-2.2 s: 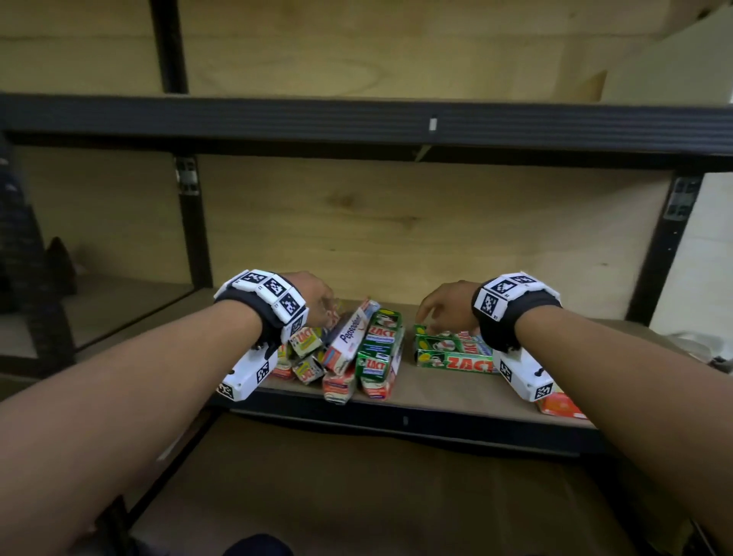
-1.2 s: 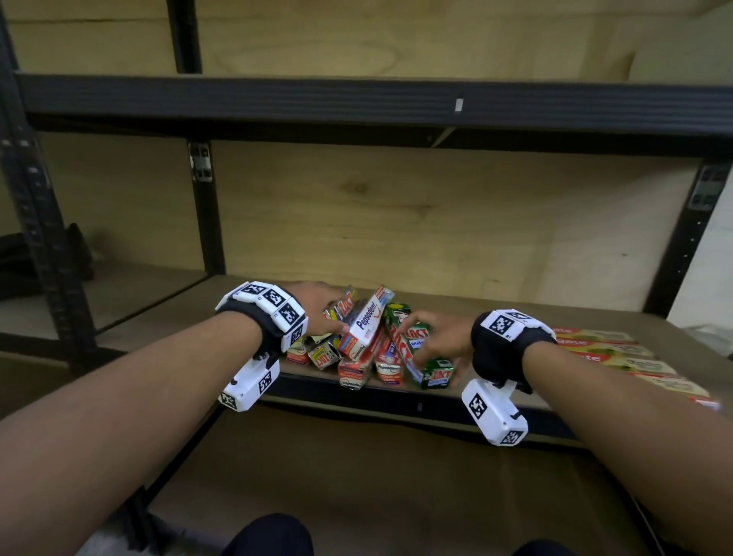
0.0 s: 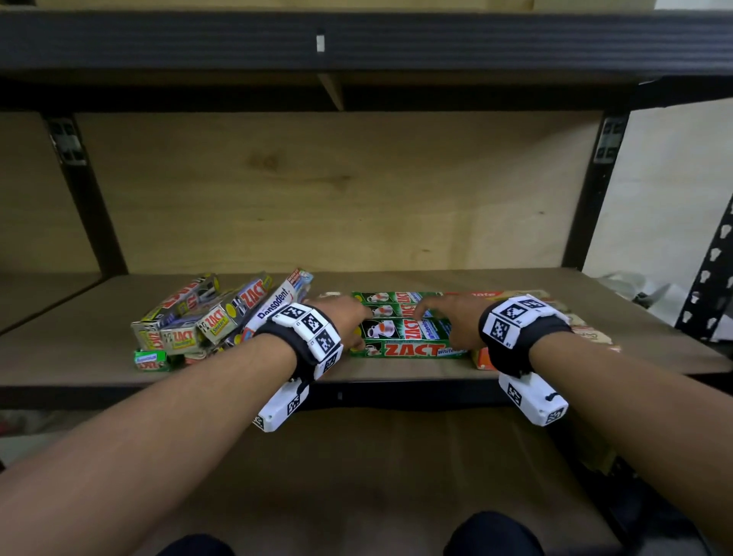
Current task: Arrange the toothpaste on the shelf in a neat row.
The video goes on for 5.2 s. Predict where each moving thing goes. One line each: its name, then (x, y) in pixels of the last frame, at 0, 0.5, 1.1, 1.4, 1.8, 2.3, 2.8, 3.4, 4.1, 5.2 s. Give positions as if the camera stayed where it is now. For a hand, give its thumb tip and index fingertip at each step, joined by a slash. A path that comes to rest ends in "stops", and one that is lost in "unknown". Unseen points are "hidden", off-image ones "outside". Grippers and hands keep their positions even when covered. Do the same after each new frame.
green Zact toothpaste box: (151, 360) (151, 360) (151, 360) (151, 360) (151, 360) (151, 360) (151, 360) (151, 360) (148, 358) (105, 288)
silver Zact toothpaste box: (174, 307) (174, 307) (174, 307) (174, 307) (174, 307) (164, 332) (174, 332) (128, 349) (125, 332) (125, 332)
left hand: (362, 345)/(369, 316) (364, 340)/(369, 315) (324, 310)/(317, 303) (240, 303)/(234, 294) (139, 342)/(124, 307) (123, 368)/(117, 347) (99, 361)/(93, 339) (79, 353)/(75, 333) (78, 353)/(73, 335) (108, 313)/(105, 274)
right hand: (455, 338)/(417, 320) (459, 327)/(419, 320) (439, 314)/(411, 315) (363, 311)/(354, 305) (223, 311)/(227, 301) (126, 331)/(138, 307) (120, 320)/(155, 307) (85, 337)/(116, 332) (162, 363)/(132, 354) (88, 269)/(99, 239)

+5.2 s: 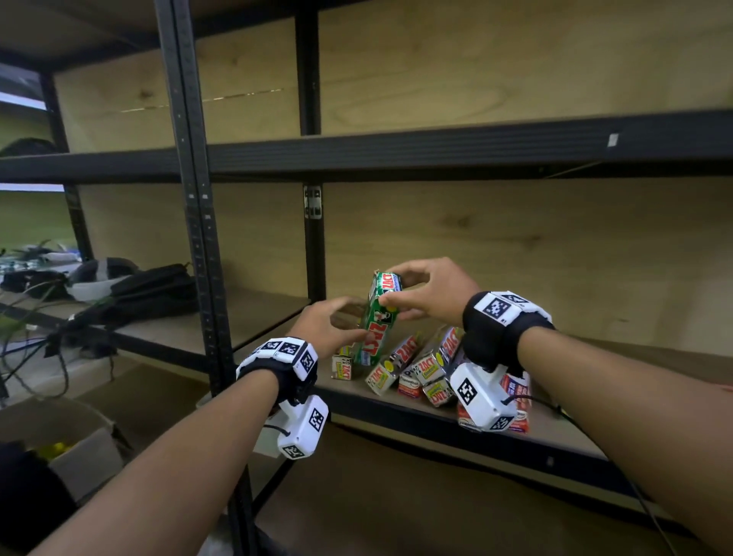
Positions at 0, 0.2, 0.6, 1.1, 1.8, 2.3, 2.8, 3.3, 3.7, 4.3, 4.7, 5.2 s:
green Zact toothpaste box: (379, 318) (385, 303) (413, 275) (572, 334) (683, 456) (687, 451) (682, 444) (644, 437) stops
white and blue Pepsodent box: (483, 354) (483, 354) (483, 354) (483, 354) (483, 354) (483, 354) (483, 354) (483, 354) (483, 354) (477, 370) (487, 368) (414, 342)
silver Zact toothpaste box: (438, 355) (438, 355) (438, 355) (438, 355) (438, 355) (438, 355) (438, 355) (438, 355) (458, 344) (436, 355) (428, 348) (361, 329)
left hand: (372, 336)/(368, 306) (385, 320)/(374, 293) (407, 296)/(401, 273) (528, 331)/(491, 293) (595, 443)/(576, 406) (605, 445)/(602, 404) (599, 443)/(595, 398) (564, 409)/(554, 386) (487, 364)/(474, 347) (451, 355)/(437, 337) (437, 348)/(425, 332) (367, 328)/(359, 314)
right hand: (383, 303)/(384, 281) (410, 312)/(413, 273) (445, 345)/(443, 300) (627, 375)/(613, 338) outside/(701, 422) (642, 386)/(628, 380) (619, 385)/(591, 372) (628, 391)/(595, 383) (568, 367)/(569, 377) (469, 347)/(476, 342) (481, 346)/(483, 336) (411, 315)/(411, 308)

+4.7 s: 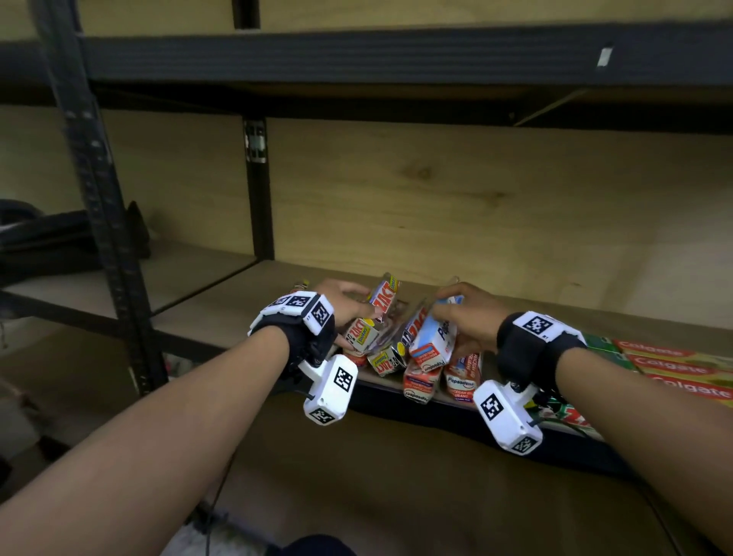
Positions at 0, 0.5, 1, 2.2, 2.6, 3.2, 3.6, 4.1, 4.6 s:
white and blue Pepsodent box: (435, 335) (352, 306) (302, 305) hidden (312, 314) stops
red and white Pepsodent box: (420, 382) (420, 382) (420, 382) (420, 382) (420, 382) (420, 382) (430, 368) (421, 378) (363, 296)
silver Zact toothpaste box: (373, 313) (297, 291) (285, 289) (308, 291) stops
silver Zact toothpaste box: (387, 359) (387, 359) (387, 359) (387, 359) (414, 331) (408, 337) (389, 288) (311, 250) hidden
left hand: (383, 313)/(373, 295) (307, 291)/(300, 273) (298, 281)/(289, 282) (375, 296)/(374, 300) (423, 345)/(402, 331) (405, 351)/(383, 344) (388, 308)/(365, 306) (314, 265)/(288, 264) (296, 258)/(294, 252)
right hand: (431, 311)/(434, 300) (356, 276)/(357, 268) (307, 283)/(311, 293) (446, 303)/(443, 299) (460, 349)/(467, 344) (462, 366)/(460, 353) (417, 337)/(443, 344) (400, 350)/(409, 349) (364, 287)/(370, 276)

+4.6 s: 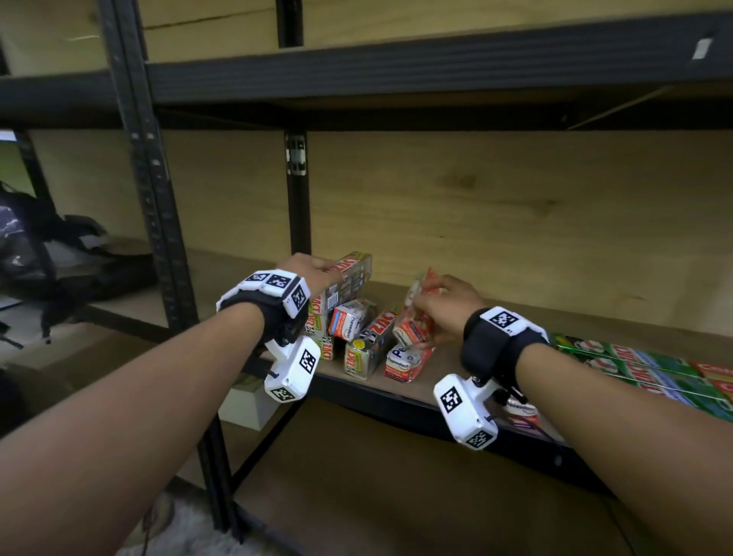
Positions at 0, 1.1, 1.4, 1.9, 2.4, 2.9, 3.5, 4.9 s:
red and white Pepsodent box: (417, 312) (391, 324) (384, 327) stops
red and white Pepsodent box: (525, 415) (525, 415) (535, 384) (524, 398) (539, 329) (487, 348) (495, 351) (505, 355)
red and white Pepsodent box: (408, 360) (408, 360) (441, 334) (441, 335) (468, 374) (487, 388) (494, 377) (502, 377)
left hand: (341, 270)/(338, 263) (401, 300)/(399, 299) (444, 362)/(437, 342) (435, 355)/(443, 330) (428, 387)/(458, 375) (437, 389)/(475, 380) (444, 361)/(467, 351) (471, 368)/(471, 347)
right hand: (410, 300)/(416, 288) (483, 316)/(470, 321) (545, 368)/(518, 350) (491, 373)/(509, 348) (541, 328)/(516, 311) (510, 333)/(482, 335) (520, 342)/(484, 340) (541, 396)/(526, 368)

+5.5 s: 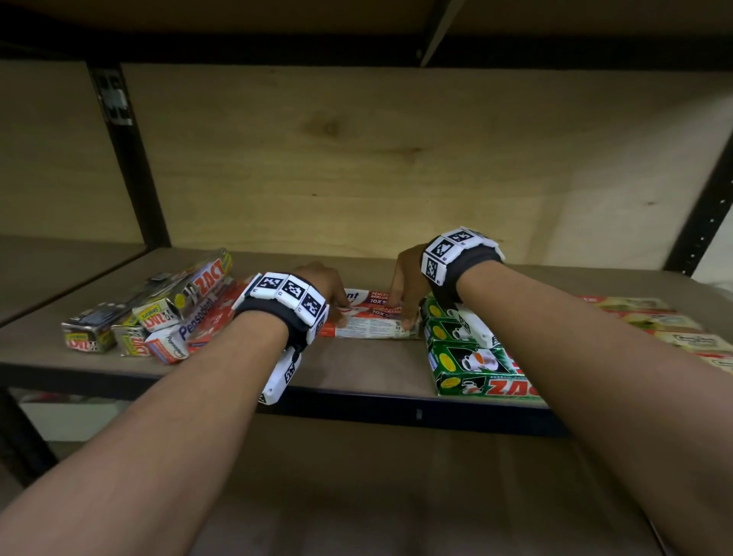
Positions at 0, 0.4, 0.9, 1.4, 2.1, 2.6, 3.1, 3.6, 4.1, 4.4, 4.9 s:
red and white Pepsodent box: (218, 318) (218, 318) hidden hidden (196, 323) (197, 329) (180, 348) (213, 297) (287, 273) (336, 292) (368, 328)
red and white Pepsodent box: (369, 302) (377, 299) (364, 297) (341, 300) stops
red and white Pepsodent box: (369, 324) (370, 325) (364, 322) (348, 321) stops
silver Zact toothpaste box: (184, 291) (184, 291) (184, 291) (184, 291) (183, 282) (171, 277) (163, 278) (174, 276) stops
left hand: (346, 317)/(344, 300) (348, 325)/(357, 311) (344, 322)/(342, 300) (282, 302)/(286, 300) (183, 310)/(160, 300) (143, 275)/(145, 286) (133, 288)/(126, 289) (177, 357)/(177, 303) (235, 302)/(244, 267) (274, 303)/(285, 277) (309, 334)/(318, 303)
right hand: (395, 316)/(395, 294) (400, 291)/(397, 292) (403, 304)/(387, 301) (381, 298)/(368, 295) (211, 355)/(201, 325) (210, 386)/(204, 339) (193, 393)/(173, 341) (266, 265)/(269, 239) (371, 246)/(367, 217) (414, 312)/(405, 267) (425, 328)/(432, 310)

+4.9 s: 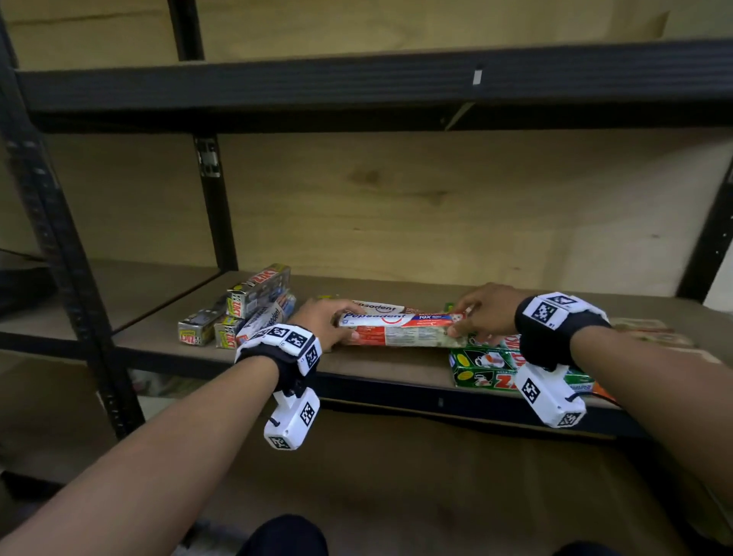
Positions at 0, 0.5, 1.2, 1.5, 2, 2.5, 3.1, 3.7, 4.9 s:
white and blue Pepsodent box: (268, 316) (268, 316) (268, 316) (268, 316) (268, 316) (257, 327) (265, 324) (268, 320) (309, 256)
red and white Pepsodent box: (401, 329) (389, 338) (395, 342) (394, 342) (384, 343) (374, 345) stops
left hand: (355, 335)/(362, 312) (345, 341)/(361, 319) (363, 345)/(378, 329) (355, 334)/(370, 324) (227, 345)/(234, 320) (235, 370)/(231, 320) (238, 367)/(228, 334) (238, 367)/(227, 335) (304, 248)/(300, 236)
right hand: (444, 331)/(451, 319) (432, 352)/(447, 335) (414, 335)/(402, 318) (418, 338)/(408, 328) (321, 342)/(305, 332) (269, 351)/(257, 311) (278, 360)/(249, 324) (269, 338)/(262, 311) (338, 315)/(351, 276)

